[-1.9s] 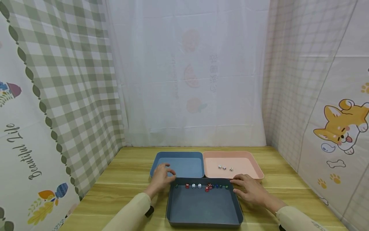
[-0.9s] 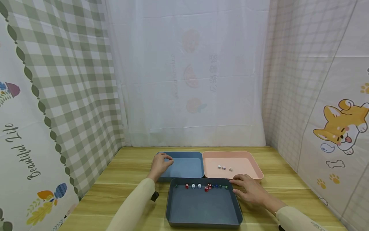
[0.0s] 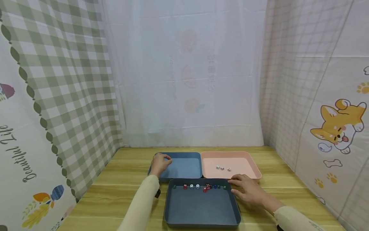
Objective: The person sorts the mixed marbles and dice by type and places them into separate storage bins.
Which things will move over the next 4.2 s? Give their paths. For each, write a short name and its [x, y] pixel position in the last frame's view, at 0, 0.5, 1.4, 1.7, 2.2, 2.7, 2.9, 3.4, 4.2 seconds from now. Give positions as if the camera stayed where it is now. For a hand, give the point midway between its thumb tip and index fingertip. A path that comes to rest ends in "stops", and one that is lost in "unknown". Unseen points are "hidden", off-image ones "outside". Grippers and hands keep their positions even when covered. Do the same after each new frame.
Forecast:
left hand: [175, 162] [176, 162] [174, 160] [173, 160] [176, 159] [178, 163] [179, 166] [179, 171] [180, 184]

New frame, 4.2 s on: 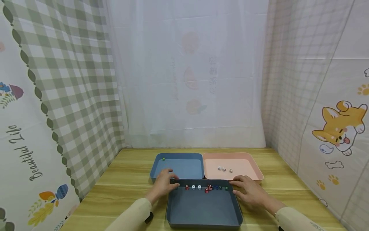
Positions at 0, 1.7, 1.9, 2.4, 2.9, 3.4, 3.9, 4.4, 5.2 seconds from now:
dark green glass marble: hidden hidden hidden [176, 186] [178, 180] [177, 173] [176, 161] [176, 159] [175, 157]
left hand: [182, 185] [179, 191] [179, 191] [180, 189] [182, 184] [181, 175] [180, 164] [180, 161] [179, 159]

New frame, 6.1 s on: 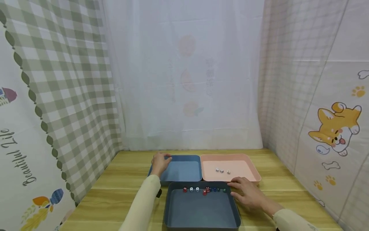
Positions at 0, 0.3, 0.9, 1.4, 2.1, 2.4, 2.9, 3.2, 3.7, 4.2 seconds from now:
left hand: [174, 158] [176, 157] [181, 161] [179, 172] [177, 188] [175, 191] [173, 195] stops

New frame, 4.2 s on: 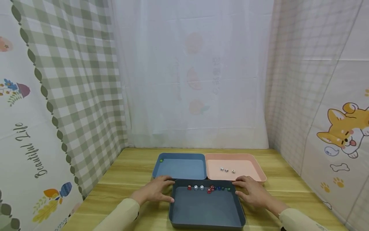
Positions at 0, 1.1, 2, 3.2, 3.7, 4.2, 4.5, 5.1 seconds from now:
red die with white pips: [209, 191] [209, 191] [209, 191] [212, 185] [220, 171] [234, 166] [239, 167] [237, 173]
right hand: [238, 190] [222, 187] [214, 193] [217, 186] [225, 174] [238, 169] [244, 170] [244, 170]

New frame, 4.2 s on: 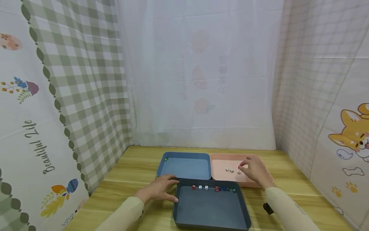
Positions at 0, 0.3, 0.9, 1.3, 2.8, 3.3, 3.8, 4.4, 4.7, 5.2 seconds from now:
right hand: [244, 170] [250, 171] [250, 171] [249, 171] [231, 178] [227, 183] [224, 190] [221, 192] stops

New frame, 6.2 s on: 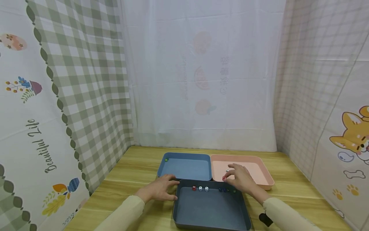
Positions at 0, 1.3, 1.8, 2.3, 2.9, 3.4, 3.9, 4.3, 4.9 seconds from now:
red die with white pips: [224, 178] [248, 166] [250, 169] [248, 171] [247, 175] [247, 175] hidden hidden hidden
right hand: [230, 181] [253, 169] [255, 172] [253, 173] [253, 171] [249, 171] [241, 172] [235, 173] [227, 177]

